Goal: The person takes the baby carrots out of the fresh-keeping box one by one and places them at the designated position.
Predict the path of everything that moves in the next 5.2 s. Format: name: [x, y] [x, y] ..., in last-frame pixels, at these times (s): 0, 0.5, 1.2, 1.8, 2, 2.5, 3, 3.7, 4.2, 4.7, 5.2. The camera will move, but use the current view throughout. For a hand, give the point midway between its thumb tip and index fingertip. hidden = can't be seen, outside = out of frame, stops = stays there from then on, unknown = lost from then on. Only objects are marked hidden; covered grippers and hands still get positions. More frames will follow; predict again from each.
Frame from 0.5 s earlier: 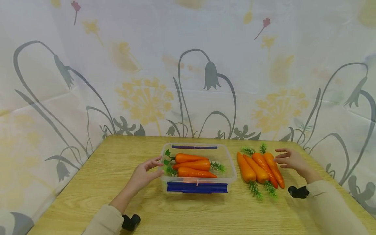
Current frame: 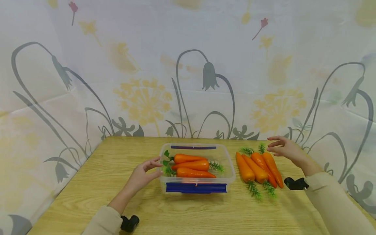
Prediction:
orange carrot with feathery leaves: [193, 165] [193, 165] [193, 165] [193, 165] [193, 165] [193, 165] [193, 165] [193, 166] [192, 162] [196, 156] [209, 148]
right hand: [268, 143] [257, 138] [235, 137] [218, 138] [213, 140] [203, 145] [200, 159] [199, 165] [199, 161] [202, 155] [214, 149]

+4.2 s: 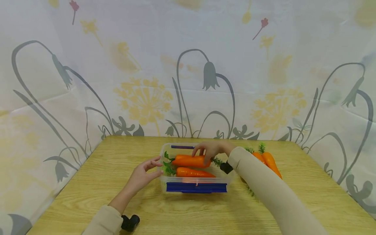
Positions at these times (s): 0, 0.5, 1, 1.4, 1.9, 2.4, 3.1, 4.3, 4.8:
orange carrot with feathery leaves: [193, 162] [197, 156] [210, 147] [219, 146] [237, 146] [254, 151] [269, 159] [282, 168] [288, 169]
right hand: [200, 160] [203, 154] [215, 148] [224, 147] [240, 148] [258, 153] [272, 160] [285, 168] [288, 162]

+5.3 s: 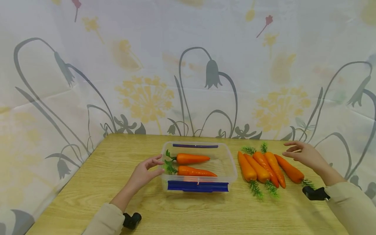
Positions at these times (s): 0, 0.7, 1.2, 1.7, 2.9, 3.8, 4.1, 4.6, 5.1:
orange carrot with broad leaves: [192, 159] [192, 159] [192, 159] [192, 159] [192, 161] [196, 157] [199, 154] [211, 148] [226, 146]
right hand: [283, 148] [261, 135] [240, 131] [218, 135] [193, 160] [197, 155] [200, 152] [212, 147] [227, 145]

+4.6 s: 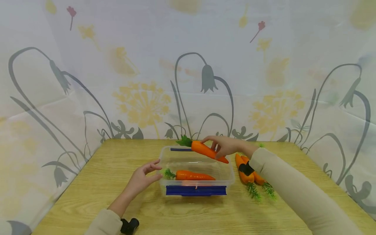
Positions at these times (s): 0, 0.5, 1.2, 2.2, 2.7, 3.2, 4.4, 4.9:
orange carrot with broad leaves: [208, 151] [223, 150] [246, 148] [276, 150] [290, 162] [286, 166] stops
right hand: [209, 151] [225, 148] [248, 148] [280, 153] [293, 162] [291, 169] [273, 145] [261, 141]

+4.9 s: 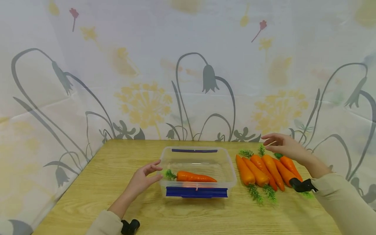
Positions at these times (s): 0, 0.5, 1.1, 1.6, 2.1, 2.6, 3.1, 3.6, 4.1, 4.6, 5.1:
ridged orange carrot with feathery leaves: [195, 178] [195, 178] [195, 178] [195, 178] [195, 178] [195, 178] [196, 171] [197, 168] [203, 161] [213, 154] [229, 152]
right hand: [263, 142] [248, 141] [224, 144] [205, 149] [195, 160] [191, 174] [194, 169] [196, 166] [201, 159] [212, 151] [230, 150]

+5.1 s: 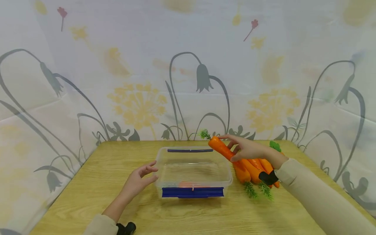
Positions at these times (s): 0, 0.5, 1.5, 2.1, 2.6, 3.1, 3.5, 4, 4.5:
ridged orange carrot with feathery leaves: [224, 151] [248, 154] [282, 160] [293, 162] [295, 164] [296, 168] stops
right hand: [226, 149] [247, 151] [282, 157] [294, 161] [296, 163] unknown

